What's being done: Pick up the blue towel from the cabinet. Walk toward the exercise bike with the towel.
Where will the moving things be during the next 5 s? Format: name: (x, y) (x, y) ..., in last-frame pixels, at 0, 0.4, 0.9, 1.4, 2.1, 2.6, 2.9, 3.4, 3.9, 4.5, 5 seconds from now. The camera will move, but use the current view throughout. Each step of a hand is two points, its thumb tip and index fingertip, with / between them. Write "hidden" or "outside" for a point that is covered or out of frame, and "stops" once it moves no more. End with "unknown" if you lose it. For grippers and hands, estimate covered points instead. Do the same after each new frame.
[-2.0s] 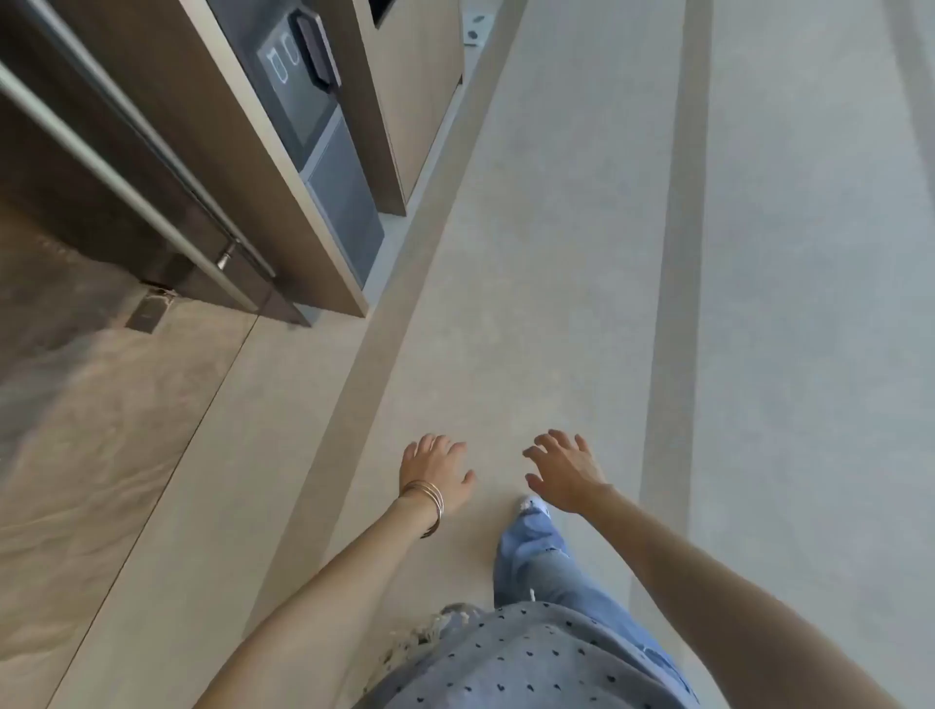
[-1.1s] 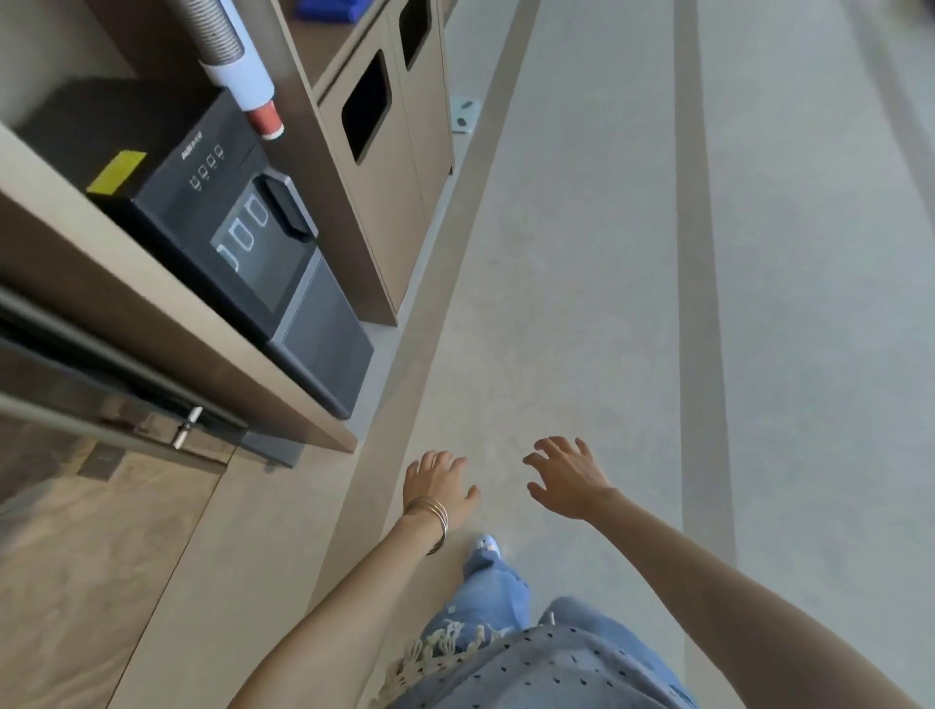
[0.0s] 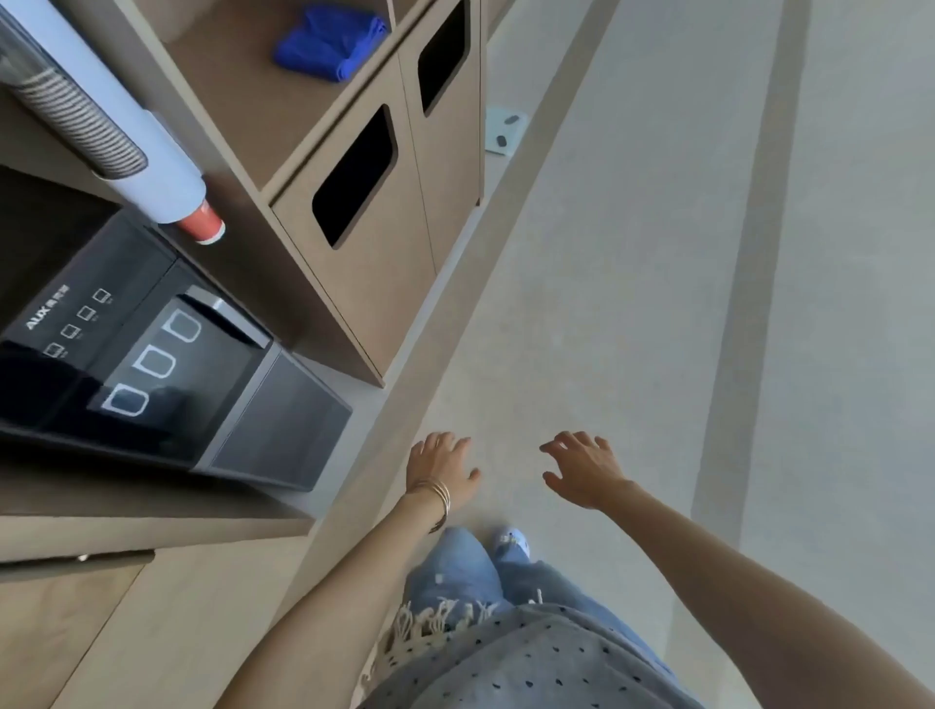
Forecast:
blue towel: (332, 42) (332, 42) (332, 42) (332, 42) (332, 42) (332, 50) (328, 60) (337, 69) (411, 81) (562, 159) (660, 193)
left hand: (473, 466)/(466, 437) (471, 372)/(464, 353) (458, 253)/(453, 240) (440, 176)/(426, 166) (346, 85)/(321, 66) (317, 97)/(290, 81) (313, 112)/(286, 96) (320, 112)/(294, 97) (374, 97)/(359, 76) (514, 142)/(522, 124) (611, 162)/(630, 144)
right hand: (543, 470)/(542, 443) (528, 364)/(528, 344) (500, 248)/(500, 234) (475, 158)/(466, 149) (352, 39)/(340, 36) (318, 62)/(303, 47) (316, 73)/(297, 57) (321, 66)/(329, 65) (392, 64)/(405, 74) (544, 144)/(557, 145) (651, 170)/(661, 179)

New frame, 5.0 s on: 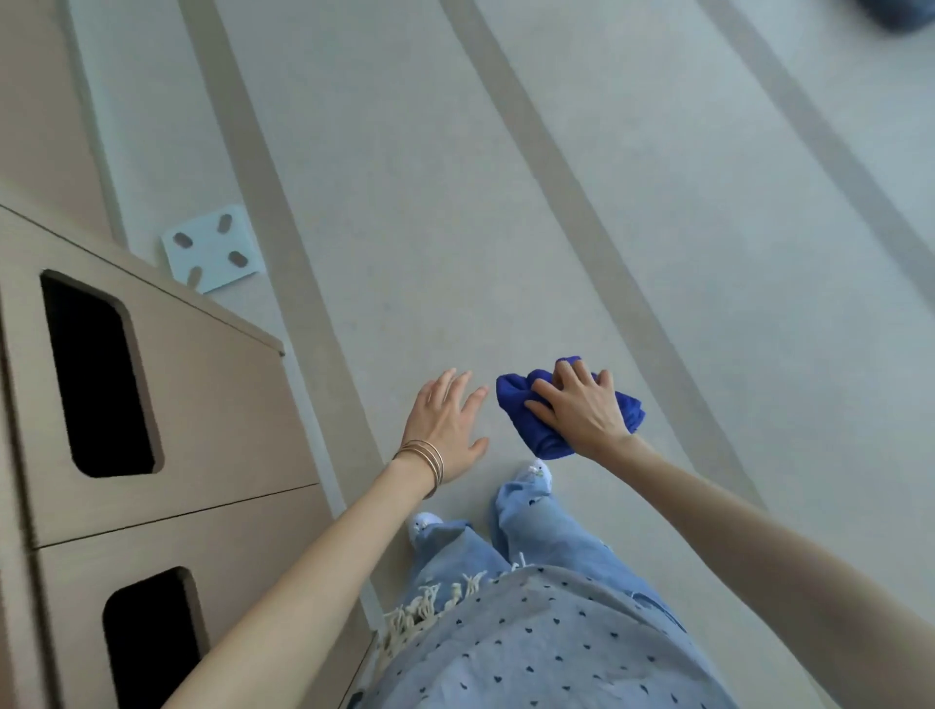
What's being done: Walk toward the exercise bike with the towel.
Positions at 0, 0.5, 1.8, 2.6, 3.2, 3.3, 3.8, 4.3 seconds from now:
blue towel: (560, 406) (724, 394) outside outside outside outside outside outside
left hand: (487, 432)/(482, 379) (645, 383)/(659, 337) outside outside outside outside outside outside
right hand: (535, 400)/(552, 399) (712, 373)/(729, 390) outside outside outside outside outside outside

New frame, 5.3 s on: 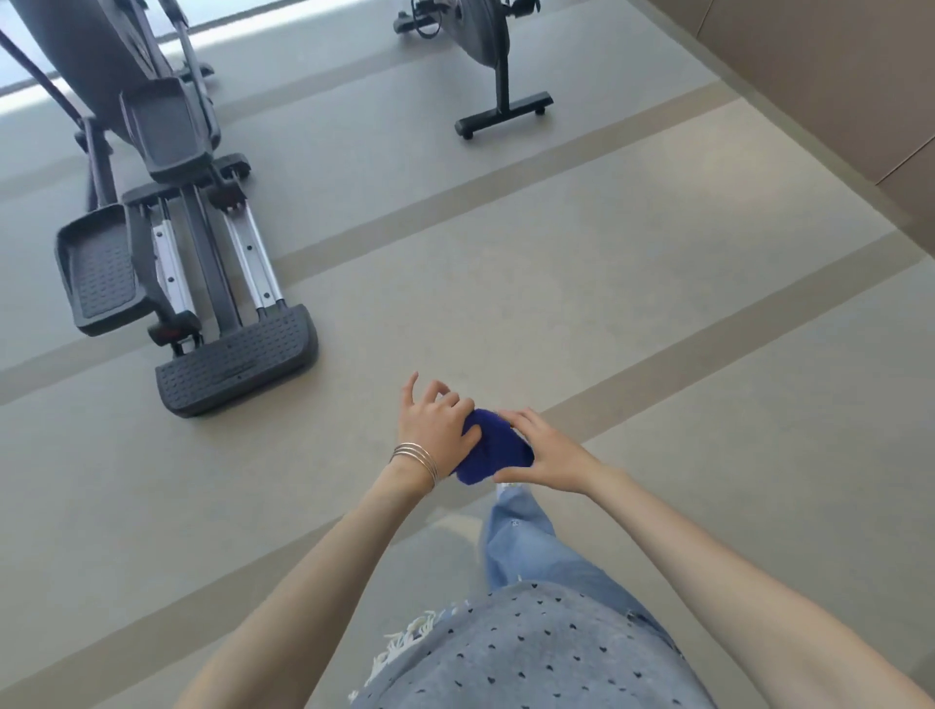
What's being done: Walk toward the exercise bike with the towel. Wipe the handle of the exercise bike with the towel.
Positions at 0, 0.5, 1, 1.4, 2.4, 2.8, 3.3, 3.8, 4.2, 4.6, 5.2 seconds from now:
blue towel: (494, 446) (510, 301) (467, 176) (435, 121) outside outside outside outside outside outside outside
left hand: (471, 421)/(463, 415) (478, 295)/(465, 298) (407, 189)/(406, 179) (386, 142)/(385, 132) outside outside outside outside outside outside outside
right hand: (490, 475)/(488, 415) (532, 289)/(522, 280) (471, 170)/(473, 163) (440, 116)/(443, 109) outside outside outside outside outside outside outside

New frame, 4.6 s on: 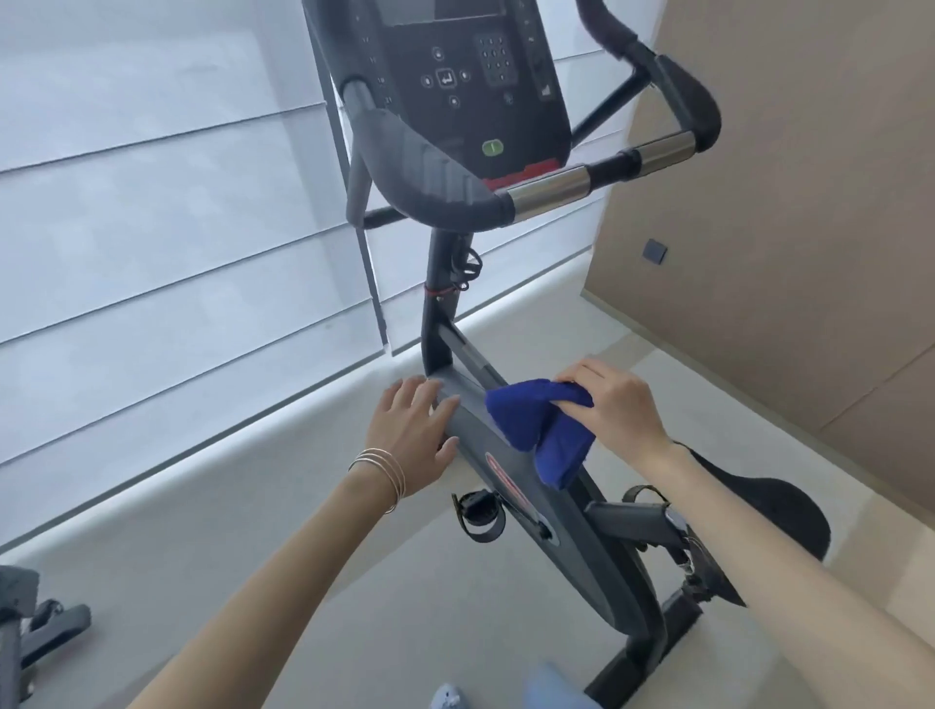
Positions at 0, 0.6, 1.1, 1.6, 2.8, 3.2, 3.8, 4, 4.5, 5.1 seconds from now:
blue towel: (542, 425) (593, 255) (542, 224) (549, 229) (546, 221) (542, 228) (560, 225) (567, 224) (537, 288) (525, 267)
left hand: (456, 433)/(457, 393) (494, 278)/(498, 222) (474, 245)/(465, 184) (473, 243)/(467, 184) (470, 254)/(467, 192) (469, 252)/(469, 190) (484, 242)/(479, 197) (485, 242)/(482, 198) (485, 232)/(483, 195) (473, 233)/(481, 196)
right hand: (558, 398)/(559, 385) (608, 194)/(599, 183) (555, 159)/(543, 157) (543, 194)/(544, 161) (544, 225)/(557, 164) (553, 223)/(539, 169) (567, 220)/(561, 179) (572, 226)/(571, 183) (539, 281)/(527, 244) (528, 247)/(538, 227)

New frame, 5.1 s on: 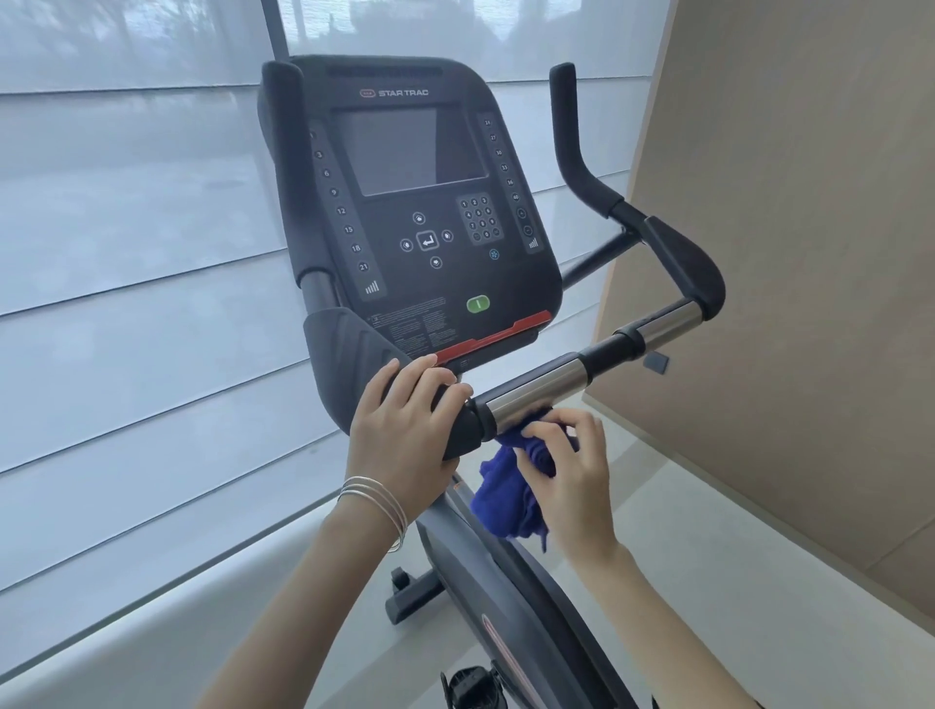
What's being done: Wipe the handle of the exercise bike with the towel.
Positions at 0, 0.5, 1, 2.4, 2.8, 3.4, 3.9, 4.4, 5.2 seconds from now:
blue towel: (514, 481) (593, 449) (571, 426) (676, 472) (666, 439) (665, 374) (686, 358) (681, 366) (657, 383)
left hand: (448, 445)/(457, 402) (445, 452)/(456, 403) (444, 446)/(453, 374) (555, 394)/(555, 358) (588, 374)/(584, 337) (601, 365)/(590, 345) (603, 357)/(612, 319) (593, 385)/(591, 353) (589, 378)/(584, 359)
right hand: (517, 452)/(528, 431) (596, 415)/(605, 396) (573, 374)/(560, 352) (681, 437)/(674, 412) (674, 410)/(667, 382) (678, 345)/(670, 316) (694, 342)/(684, 310) (691, 346)/(679, 317) (664, 374)/(657, 343)

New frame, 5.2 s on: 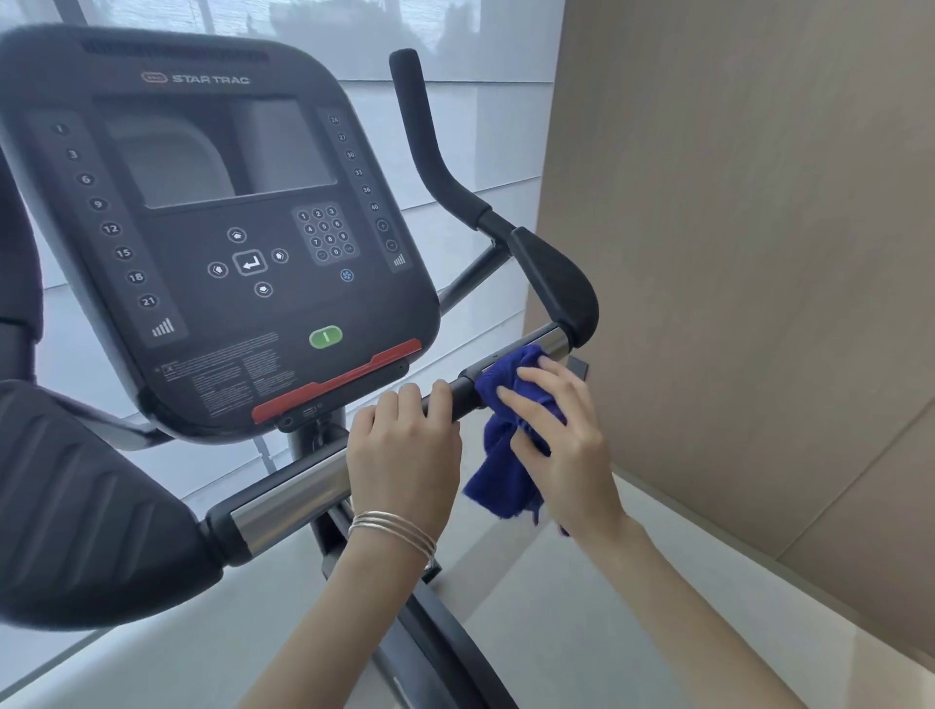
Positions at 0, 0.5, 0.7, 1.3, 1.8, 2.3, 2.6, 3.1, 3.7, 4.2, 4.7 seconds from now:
blue towel: (511, 434) (522, 414) (552, 394) (567, 397) (541, 435) (547, 437) (495, 456) (546, 440) (514, 393) (486, 421) (339, 531)
left hand: (429, 436)/(420, 412) (406, 462)/(396, 419) (406, 449)/(394, 415) (407, 445)/(393, 414) (406, 443)/(393, 411) (408, 441)/(396, 409) (404, 438)/(393, 408) (406, 435)/(395, 407) (404, 432)/(395, 407) (386, 489)/(376, 410) (253, 566)/(212, 522)
right hand: (521, 422)/(508, 385) (518, 373)/(490, 355) (538, 339)/(514, 332) (581, 367)/(553, 335) (556, 397)/(558, 364) (562, 399)/(561, 368) (505, 428)/(508, 403) (562, 403)/(560, 379) (482, 348)/(460, 324) (485, 388)/(480, 351) (334, 499)/(339, 451)

